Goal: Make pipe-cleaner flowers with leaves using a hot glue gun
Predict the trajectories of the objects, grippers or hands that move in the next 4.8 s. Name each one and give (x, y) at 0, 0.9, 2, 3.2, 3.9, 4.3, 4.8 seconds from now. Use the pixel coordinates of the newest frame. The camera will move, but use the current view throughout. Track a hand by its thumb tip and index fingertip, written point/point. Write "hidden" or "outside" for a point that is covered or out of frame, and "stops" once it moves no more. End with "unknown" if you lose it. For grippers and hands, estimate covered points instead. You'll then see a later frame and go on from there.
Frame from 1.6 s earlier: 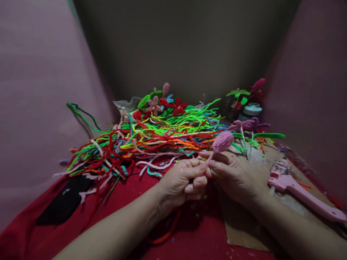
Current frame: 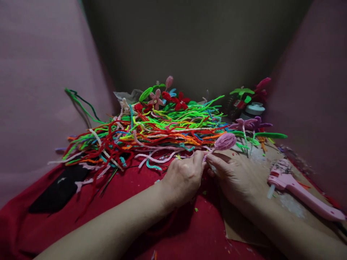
pink pipe-cleaner flower bud: (223, 143) (222, 138) (224, 138) (228, 139) stops
left hand: (203, 166)/(206, 160) (211, 158)/(216, 157) (210, 157)/(207, 168) (210, 158)/(210, 169) (209, 159)/(211, 167) (209, 164)/(205, 170) (213, 158)/(210, 171)
right hand: (206, 158)/(205, 163) (209, 157)/(204, 150) (210, 159)/(203, 150) (210, 158)/(205, 152) (211, 160)/(210, 154) (209, 158)/(206, 151) (210, 159)/(206, 152)

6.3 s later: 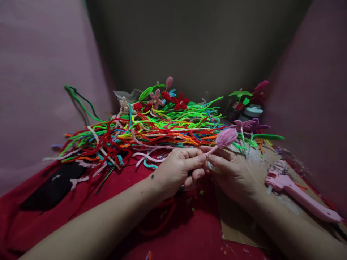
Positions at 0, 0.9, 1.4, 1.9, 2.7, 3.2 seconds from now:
small yellow tape roll: (211, 165) hidden hidden hidden (216, 168) (218, 170)
left hand: (209, 156)/(205, 168) (203, 157)/(201, 168) (208, 157)/(205, 168) (206, 164)/(203, 165) (207, 157)/(203, 169) (207, 157)/(206, 167)

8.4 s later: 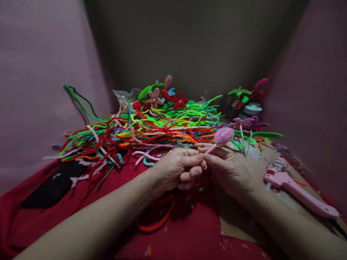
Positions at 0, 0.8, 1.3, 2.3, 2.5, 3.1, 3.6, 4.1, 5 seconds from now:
left hand: (206, 156)/(207, 167) (204, 155)/(205, 165) (204, 156)/(203, 163) (206, 154)/(202, 167) (205, 155)/(206, 164) (198, 162)/(198, 166) (205, 153)/(202, 167) (204, 159)/(201, 165) (206, 155)/(205, 164)
right hand: (203, 157)/(199, 147) (203, 153)/(194, 153) (204, 154)/(196, 146) (205, 158)/(199, 155) (204, 155)/(197, 148) (205, 155)/(200, 152) (205, 153)/(198, 151) (205, 153)/(200, 147) (205, 154)/(198, 149)

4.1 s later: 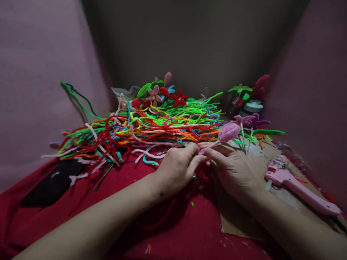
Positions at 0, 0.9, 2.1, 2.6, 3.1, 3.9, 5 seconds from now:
pink pipe-cleaner flower bud: (228, 133) (226, 131) (225, 129) (225, 126) (221, 130) (227, 132) (224, 130)
left hand: (205, 156)/(202, 163) (207, 152)/(205, 162) (207, 151)/(207, 160) (207, 151)/(207, 163) (200, 159)/(200, 156) (199, 158)/(198, 161) (203, 156)/(205, 161)
right hand: (206, 151)/(201, 144) (206, 152)/(199, 146) (207, 147)/(192, 150) (208, 148)/(198, 145) (200, 151)/(196, 153) (202, 153)/(195, 152) (202, 152)/(194, 150)

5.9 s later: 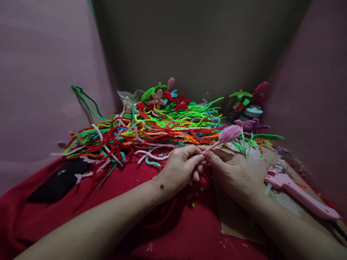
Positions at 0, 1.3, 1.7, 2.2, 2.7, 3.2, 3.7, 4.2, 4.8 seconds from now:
pink pipe-cleaner flower bud: (228, 135) (230, 148) (242, 154) (248, 157) (252, 159) (257, 162) hidden hidden hidden
small yellow tape roll: hidden (212, 169) (219, 180) stops
left hand: (205, 156)/(205, 162) (206, 167)/(208, 171) (207, 173)/(209, 178) (210, 172)/(210, 181) (221, 174)/(219, 168) (255, 155)/(265, 160) (254, 156)/(256, 160) (249, 157)/(257, 161) (249, 158)/(256, 161)
right hand: (205, 151)/(196, 152) (232, 145)/(229, 137) (236, 151)/(238, 138) (245, 154)/(247, 139) (250, 161)/(250, 144) (248, 162)/(246, 141) (246, 164)/(245, 141) (243, 164)/(242, 141) (245, 164)/(242, 143)

